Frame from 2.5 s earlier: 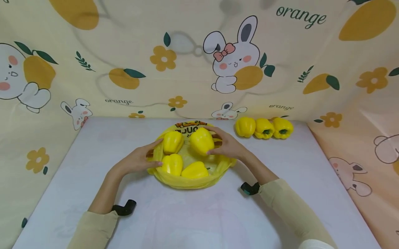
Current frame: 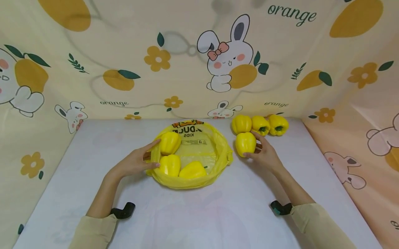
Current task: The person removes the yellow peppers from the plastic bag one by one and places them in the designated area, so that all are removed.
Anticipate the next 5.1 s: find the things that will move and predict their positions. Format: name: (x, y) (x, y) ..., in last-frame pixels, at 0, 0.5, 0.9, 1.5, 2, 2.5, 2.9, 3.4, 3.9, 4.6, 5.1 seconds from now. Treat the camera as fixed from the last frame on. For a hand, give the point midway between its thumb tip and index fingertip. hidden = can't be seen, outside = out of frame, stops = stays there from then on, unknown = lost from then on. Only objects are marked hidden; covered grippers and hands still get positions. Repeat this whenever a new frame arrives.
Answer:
yellow bell pepper: (193, 172) (193, 172) (193, 172) (193, 172) (193, 172) (193, 172) (193, 172) (191, 172) (192, 171) (200, 158) (215, 147)
right hand: (250, 142) (251, 141) (254, 137) (243, 138) (222, 143) (203, 151) (193, 162) (192, 171) (192, 173) (200, 154) (216, 142)

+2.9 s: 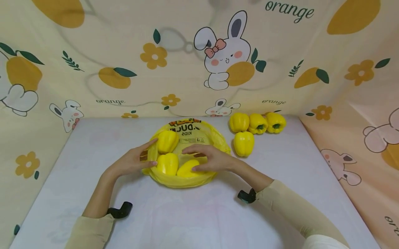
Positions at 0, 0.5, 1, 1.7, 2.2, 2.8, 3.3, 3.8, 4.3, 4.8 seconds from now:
yellow bell pepper: (189, 169) (189, 170) (190, 170) (198, 157) (214, 145) (238, 137) (256, 135) (267, 138) (267, 141) (264, 141)
right hand: (191, 161) (189, 169) (190, 171) (198, 153) (214, 141) (240, 132) (259, 129) (272, 131) (273, 133) (270, 133)

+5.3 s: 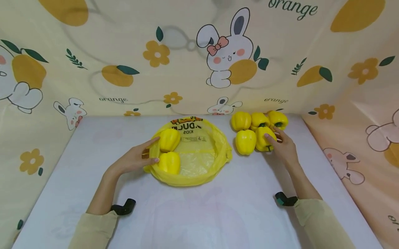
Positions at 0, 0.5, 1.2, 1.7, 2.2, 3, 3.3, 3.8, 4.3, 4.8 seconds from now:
right hand: (274, 130) (275, 125) (252, 121) (232, 125) (215, 129) (191, 134) (185, 136) (179, 137) (175, 137) (180, 136)

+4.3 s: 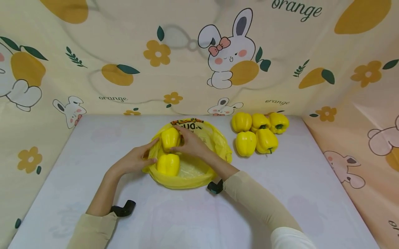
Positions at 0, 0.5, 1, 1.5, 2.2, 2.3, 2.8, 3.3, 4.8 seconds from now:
yellow bell pepper: (171, 139) (175, 138) (190, 135) (202, 134) (227, 125) (229, 125) (245, 124) (260, 123) (287, 136)
right hand: (175, 137) (180, 136) (196, 132) (208, 132) (234, 124) (236, 125) (253, 122) (268, 121) (295, 134)

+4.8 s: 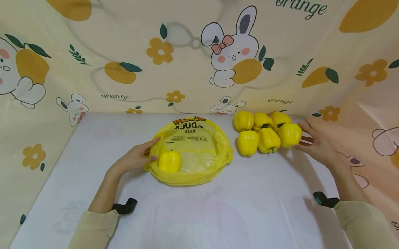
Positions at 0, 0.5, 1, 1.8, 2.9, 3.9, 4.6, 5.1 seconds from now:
right hand: (298, 133) (294, 137) (294, 138) (297, 131) (252, 132) (217, 144) (194, 154) (184, 158)

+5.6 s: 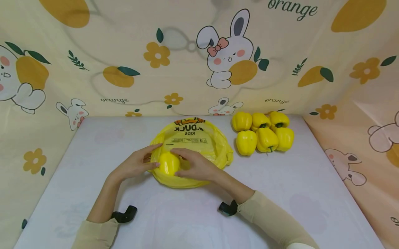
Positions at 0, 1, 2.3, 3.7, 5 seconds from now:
yellow bell pepper: (169, 164) (170, 162) (196, 147) (237, 156) (254, 163)
right hand: (176, 162) (173, 161) (199, 146) (242, 155) (258, 163)

